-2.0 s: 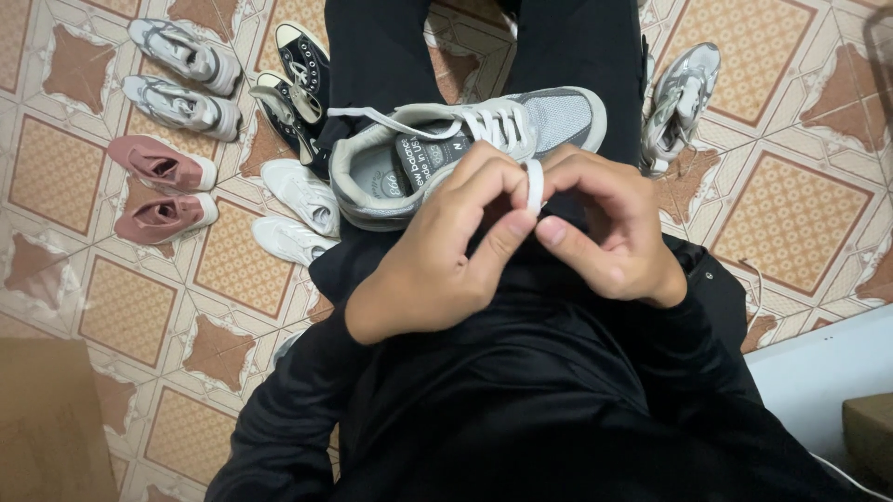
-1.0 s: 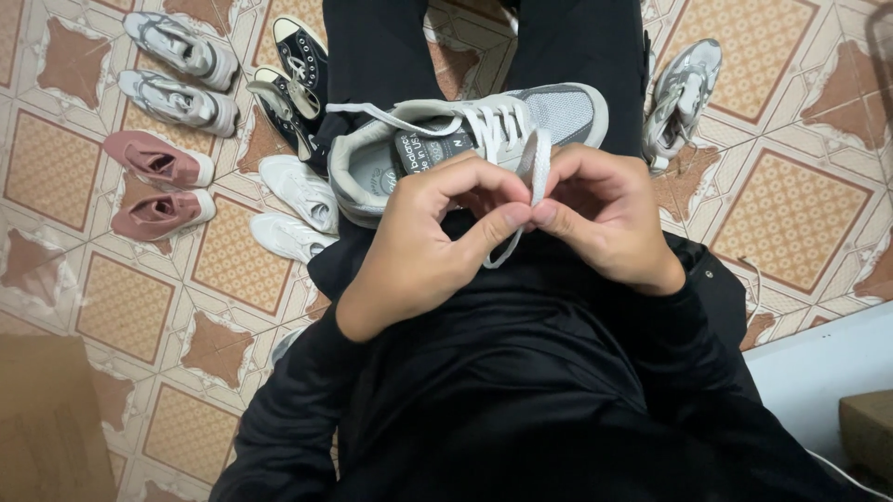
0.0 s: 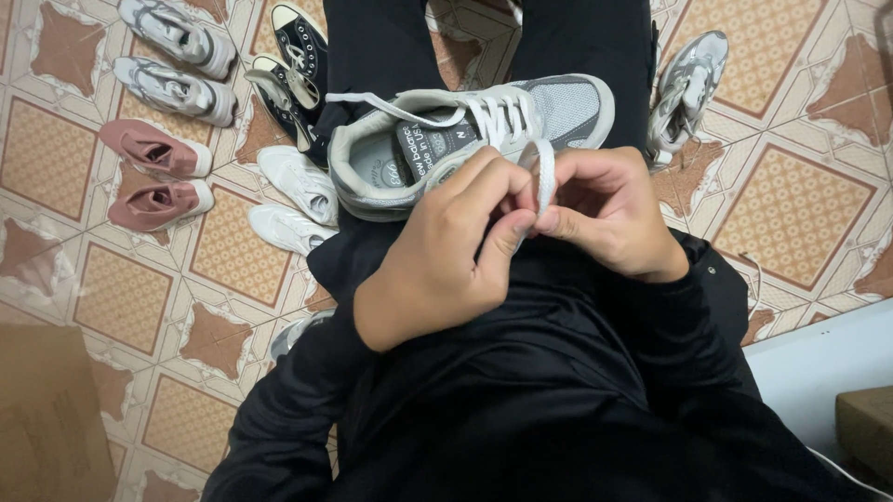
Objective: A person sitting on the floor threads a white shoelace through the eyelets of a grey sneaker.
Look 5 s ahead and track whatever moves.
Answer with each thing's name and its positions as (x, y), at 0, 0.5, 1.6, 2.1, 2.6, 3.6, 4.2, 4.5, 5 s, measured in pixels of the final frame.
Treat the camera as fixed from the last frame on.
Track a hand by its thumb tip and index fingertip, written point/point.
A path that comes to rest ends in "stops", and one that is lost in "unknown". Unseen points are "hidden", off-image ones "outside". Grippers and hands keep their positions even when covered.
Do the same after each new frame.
white shoelace: (546, 181) (542, 179) (559, 199) (555, 194) (546, 192) (549, 188) (547, 182) (545, 178) (539, 179)
left hand: (525, 218)/(526, 214) (518, 209)/(522, 204) (527, 216)/(528, 205) (524, 227)/(522, 214) (522, 232)/(519, 225) (525, 217)/(524, 208) (524, 212)/(520, 205) stops
right hand: (537, 224)/(541, 210) (538, 218)/(548, 208) (541, 219)/(547, 205) (546, 225)/(547, 211) (554, 227)/(546, 215) (547, 211)/(542, 194) (537, 207)/(540, 194) (538, 208)/(536, 194) (546, 208)/(543, 200)

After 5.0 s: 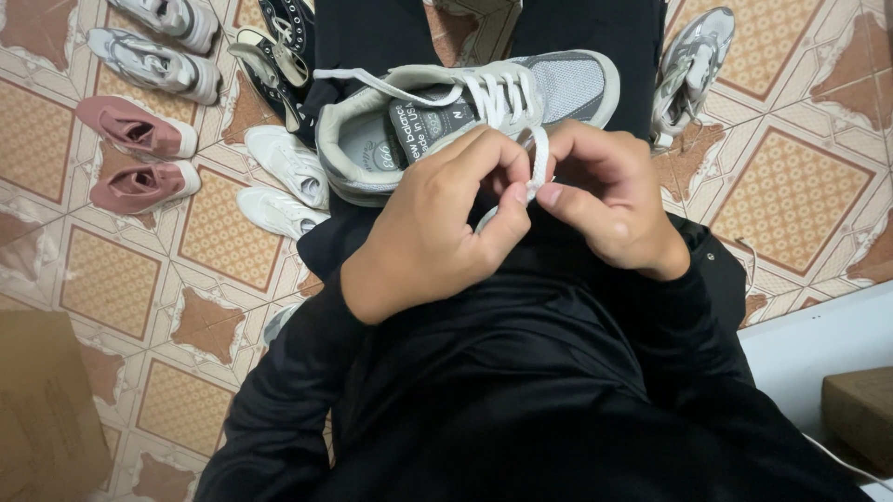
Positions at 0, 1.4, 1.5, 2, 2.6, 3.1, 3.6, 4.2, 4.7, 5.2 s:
white shoelace: (539, 167) (552, 148) (556, 141) (557, 144) (536, 135) (551, 144) (549, 148) (513, 135) (487, 129) (474, 81)
left hand: (521, 201)/(517, 192) (518, 193)/(526, 184) (528, 206)/(534, 191) (537, 210)/(542, 198) (530, 190)/(522, 183) (533, 188)/(550, 176) (532, 179)/(545, 127) (519, 160)/(514, 144) (500, 79)/(462, 27) outside
right hand: (545, 197)/(542, 189) (545, 167)/(556, 159) (552, 161)/(563, 153) (566, 162)/(568, 147) (513, 232)/(525, 224) (512, 231)/(537, 226) (542, 239)/(535, 231) (510, 238)/(502, 219) (495, 219)/(485, 202) (491, 205)/(494, 195)

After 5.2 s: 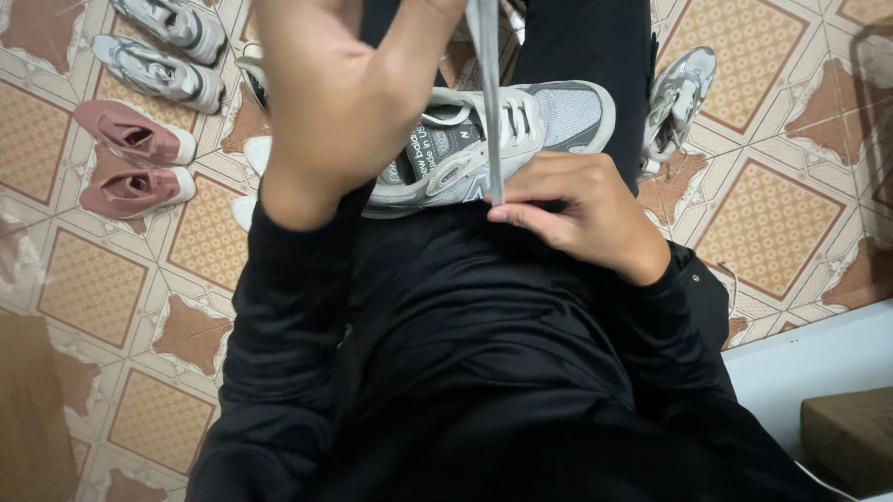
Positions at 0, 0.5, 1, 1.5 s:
white shoelace: (490, 98) (533, 121) (515, 125) (514, 126)
left hand: outside (445, 122)/(450, 119) (445, 166)/(450, 140) (468, 156)/(471, 137)
right hand: (497, 215)/(500, 206) (523, 170)/(530, 155) (509, 167)/(510, 157) (507, 170)/(520, 171)

